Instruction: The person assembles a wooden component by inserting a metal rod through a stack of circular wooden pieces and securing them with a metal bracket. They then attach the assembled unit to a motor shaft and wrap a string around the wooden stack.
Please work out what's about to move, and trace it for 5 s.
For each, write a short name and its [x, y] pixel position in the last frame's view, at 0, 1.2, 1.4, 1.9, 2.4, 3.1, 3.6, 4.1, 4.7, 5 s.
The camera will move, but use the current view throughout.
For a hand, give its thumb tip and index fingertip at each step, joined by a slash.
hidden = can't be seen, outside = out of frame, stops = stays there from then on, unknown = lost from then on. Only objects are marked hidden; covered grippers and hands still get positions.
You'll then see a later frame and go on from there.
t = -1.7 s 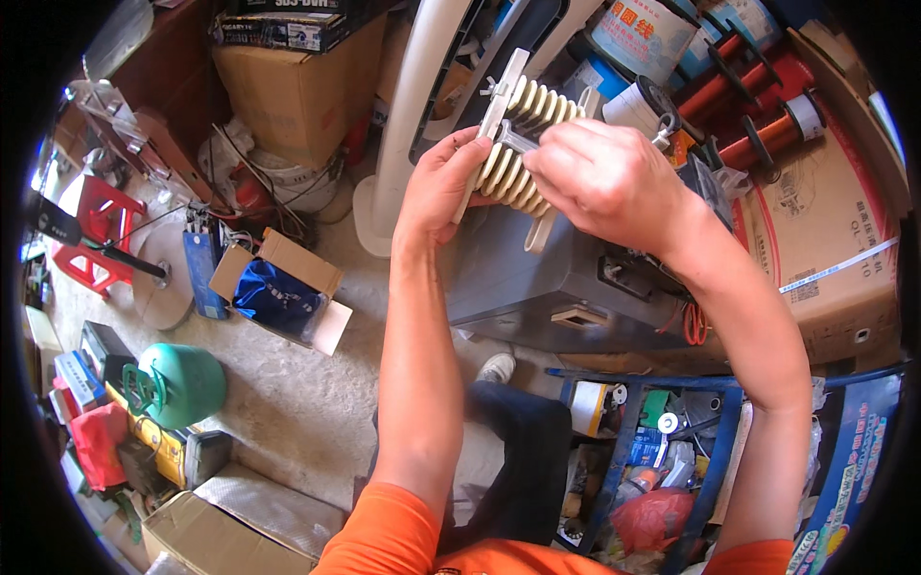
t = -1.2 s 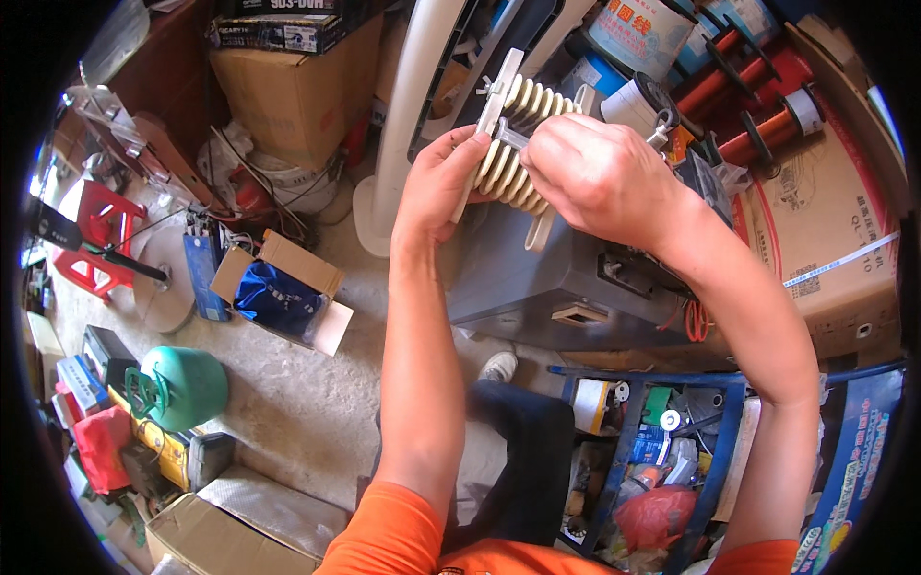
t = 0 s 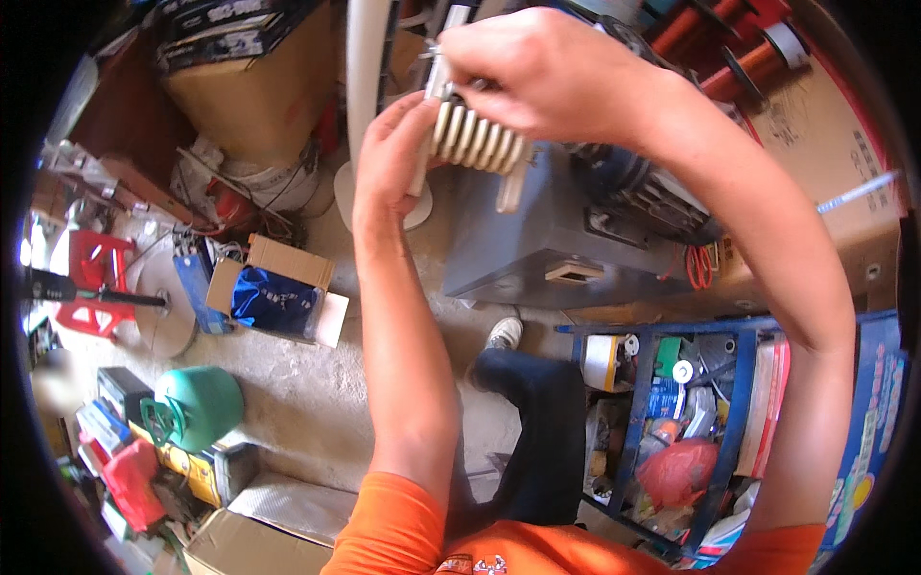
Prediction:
wooden coil-winding form with stacked discs: [478, 112] [467, 120] [467, 120] [467, 120] [467, 120] [467, 120] [467, 120] [475, 86] [477, 103] [473, 101]
thin white string: hidden hidden hidden hidden [827, 349] [827, 349] [811, 295] [734, 266] [437, 206] [419, 197]
left hand: [425, 103]/[438, 95] [390, 357]/[381, 347] [421, 430]/[409, 422] [415, 498]/[410, 487] [413, 452]/[414, 440] [397, 417]/[396, 412] [438, 427]/[435, 424] [459, 57]/[441, 54] [425, 166]/[426, 145] [429, 165]/[421, 145]
right hand: [470, 84]/[476, 68] [612, 400]/[609, 389] [592, 423]/[588, 414] [528, 496]/[527, 495] [526, 475]/[527, 478] [760, 423]/[767, 417] [810, 326]/[814, 313] unknown

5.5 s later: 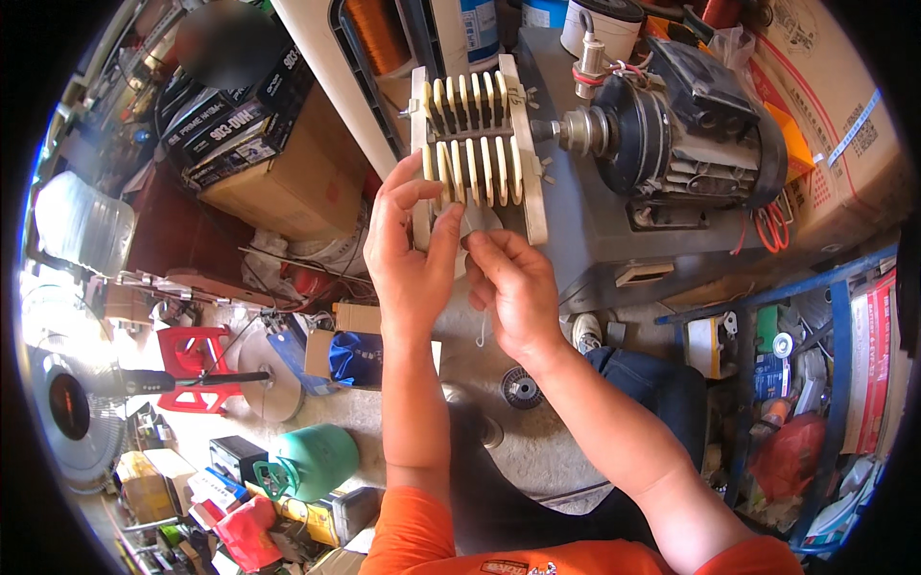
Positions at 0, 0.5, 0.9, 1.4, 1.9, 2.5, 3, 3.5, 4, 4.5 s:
wooden coil-winding form with stacked discs: [473, 138] [487, 132] [468, 118] [460, 147] stops
thin white string: [471, 237] [474, 209] [464, 182] [491, 232] [572, 495] [598, 502] [577, 484] [557, 484] [572, 476] [578, 489]
left hand: [446, 211]/[433, 191] [450, 144]/[444, 117] [443, 87]/[431, 75] [311, 147]/[322, 136] [609, 521]/[605, 514] [625, 521]/[618, 514] [612, 529]/[614, 518] [601, 527]/[602, 519] [611, 527]/[610, 517] [601, 517]/[605, 506]
right hand: [480, 235]/[469, 248] [483, 189]/[471, 189] [468, 157]/[466, 166] [519, 273]/[513, 270] [638, 513]/[649, 502] [638, 529]/[644, 518] [617, 532]/[606, 530] [616, 538]/[610, 532] [618, 542]/[626, 536] [618, 542]/[623, 529]

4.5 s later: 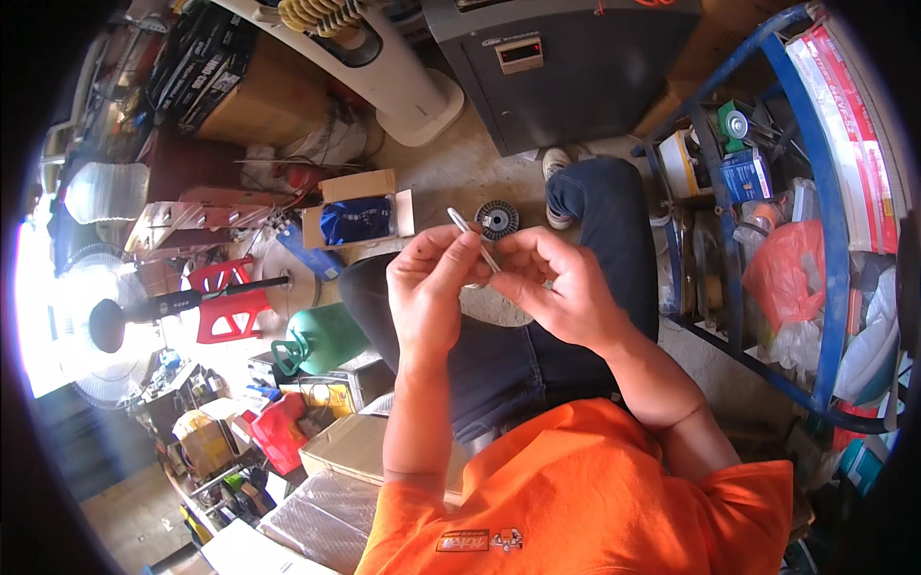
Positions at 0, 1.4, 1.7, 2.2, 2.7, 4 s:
thin white string: [473, 240] [477, 250] [479, 241] [459, 237] [458, 227] [501, 321]
left hand: [464, 236]/[473, 229] [448, 233]/[458, 232] [485, 260]/[491, 240] [479, 258]/[485, 248] [480, 250]/[485, 245] [523, 283]/[537, 269]
right hand: [499, 278]/[505, 263] [498, 271]/[493, 253] [499, 277]/[494, 281] [501, 281]/[499, 274] [509, 281]/[516, 269] [537, 275]/[531, 268]

